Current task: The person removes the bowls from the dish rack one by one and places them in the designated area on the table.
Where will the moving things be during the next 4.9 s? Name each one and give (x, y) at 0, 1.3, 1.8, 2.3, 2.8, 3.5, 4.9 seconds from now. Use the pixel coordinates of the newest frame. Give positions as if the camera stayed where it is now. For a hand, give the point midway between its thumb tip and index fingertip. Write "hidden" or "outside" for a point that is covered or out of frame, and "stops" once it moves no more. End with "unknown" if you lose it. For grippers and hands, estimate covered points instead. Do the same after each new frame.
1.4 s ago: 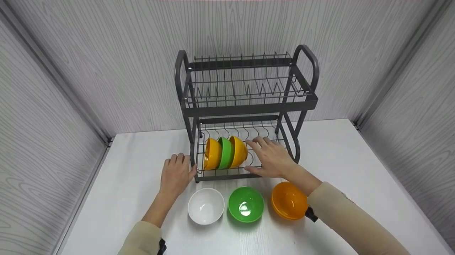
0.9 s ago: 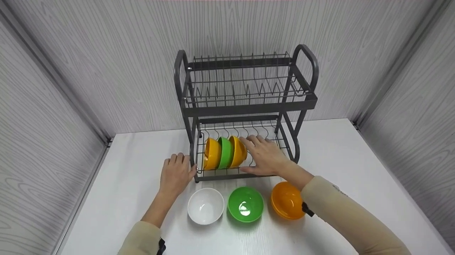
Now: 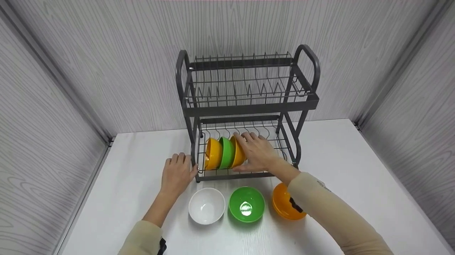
orange plastic bowl: (238, 153) (238, 153) (238, 154) (238, 153) (239, 152) (241, 151) (248, 150)
right hand: (230, 148) (229, 149) (229, 149) (231, 148) (231, 149) (233, 147) (243, 147)

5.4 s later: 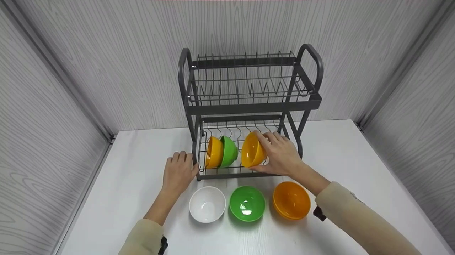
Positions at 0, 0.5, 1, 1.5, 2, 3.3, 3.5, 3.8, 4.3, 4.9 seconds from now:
orange plastic bowl: (253, 150) (257, 155) (260, 158) (263, 162) (265, 165) (262, 170) (262, 170) (262, 171) (262, 171) (268, 177)
left hand: (190, 157) (190, 157) (191, 157) (200, 160) (218, 171) (251, 186) (251, 185) (251, 184) (252, 185) (256, 188)
right hand: (249, 147) (254, 152) (257, 155) (261, 159) (264, 162) (261, 168) (261, 168) (260, 169) (262, 169) (267, 172)

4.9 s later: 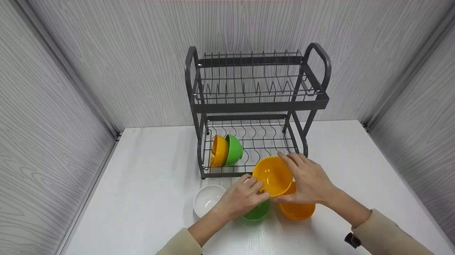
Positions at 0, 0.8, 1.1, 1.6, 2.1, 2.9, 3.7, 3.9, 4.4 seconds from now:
orange plastic bowl: (273, 176) (282, 181) (286, 184) (292, 188) (296, 192) (297, 196) stops
left hand: (261, 188) (266, 188) (270, 190) (277, 194) (281, 198) (283, 200) (285, 204) stops
right hand: (272, 172) (280, 177) (284, 180) (290, 184) (293, 189) (295, 193) (297, 197) stops

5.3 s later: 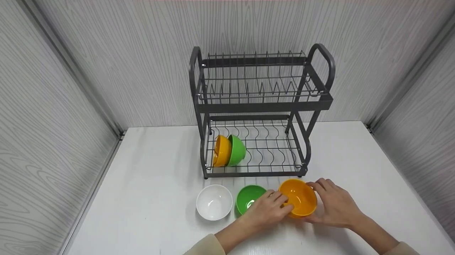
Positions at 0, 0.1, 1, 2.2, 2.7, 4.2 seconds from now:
left hand: (286, 203) (286, 203) (265, 190) (216, 172) (213, 171) (211, 169)
right hand: (301, 198) (301, 198) (293, 184) (267, 163) (255, 157) (237, 146)

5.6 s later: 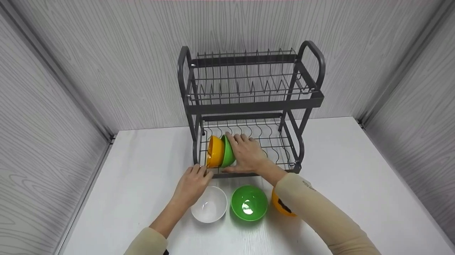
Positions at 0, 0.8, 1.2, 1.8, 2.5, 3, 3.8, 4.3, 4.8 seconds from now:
green plastic bowl: (228, 152) (228, 152) (229, 151) (230, 150) (236, 147) (241, 146) (248, 152) (251, 158) (255, 165)
right hand: (221, 148) (221, 147) (223, 148) (225, 147) (231, 145) (236, 143) (244, 149) (249, 155) (253, 161)

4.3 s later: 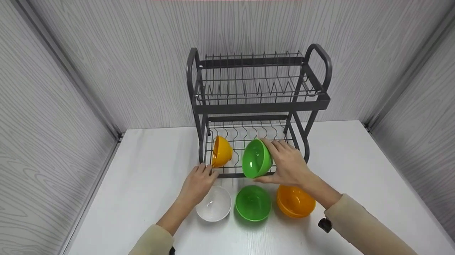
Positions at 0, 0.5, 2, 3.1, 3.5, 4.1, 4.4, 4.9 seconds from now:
green plastic bowl: (257, 159) (260, 165) (263, 176) (259, 181) (258, 182) (256, 183) stops
left hand: (210, 170) (209, 170) (224, 176) (244, 192) (246, 194) stops
right hand: (255, 156) (258, 162) (262, 172) (257, 178) stops

